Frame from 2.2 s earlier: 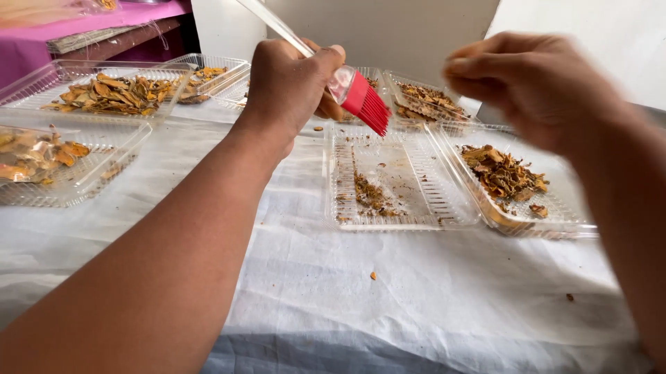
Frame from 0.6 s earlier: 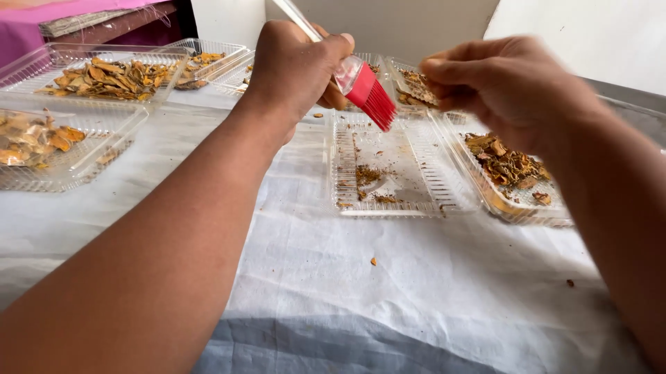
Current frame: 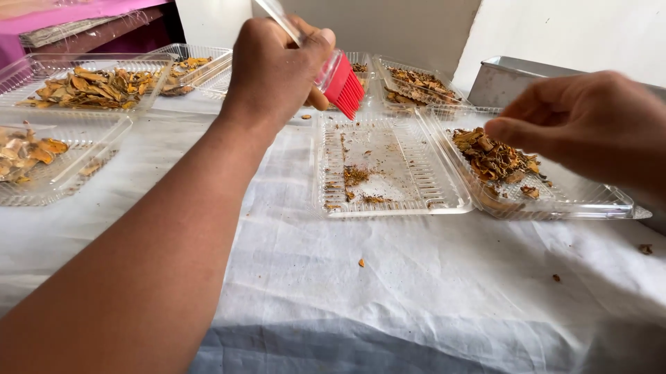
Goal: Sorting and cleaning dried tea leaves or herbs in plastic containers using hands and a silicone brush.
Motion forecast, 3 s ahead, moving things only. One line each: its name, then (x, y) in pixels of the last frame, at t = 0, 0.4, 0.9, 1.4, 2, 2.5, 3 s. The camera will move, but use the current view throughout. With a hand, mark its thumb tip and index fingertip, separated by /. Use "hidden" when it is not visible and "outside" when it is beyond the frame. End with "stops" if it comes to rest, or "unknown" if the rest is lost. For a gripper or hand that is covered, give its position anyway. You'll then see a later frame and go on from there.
red silicone brush with clear handle: (325, 64) (337, 69) (332, 57) (313, 43) (293, 114) (302, 156) (302, 171)
open clear plastic clamshell container with dried herbs: (450, 164) (433, 163) (426, 168) (420, 168) (413, 165) stops
left hand: (328, 35)/(324, 63) (347, 30)/(346, 68) (348, 38)/(332, 83) (328, 33)/(333, 59) (331, 124)/(334, 117) (317, 155)/(348, 139) (280, 130)/(307, 126)
right hand: (490, 138)/(499, 144) (440, 165)/(439, 170) (440, 171)/(427, 170) (458, 177)/(426, 162) (452, 177)/(418, 158) (444, 203)/(421, 170) (448, 193)/(425, 167)

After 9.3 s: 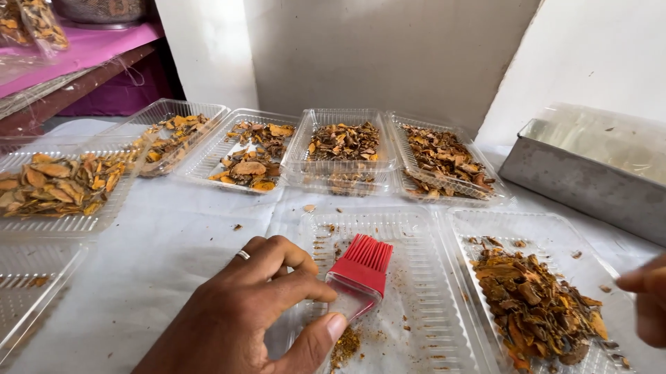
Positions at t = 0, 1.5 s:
red silicone brush with clear handle: (338, 310) (221, 210)
left hand: (335, 323)/(337, 301) (268, 216)/(301, 206)
right hand: (627, 325)/(650, 275) (584, 307)/(559, 313)

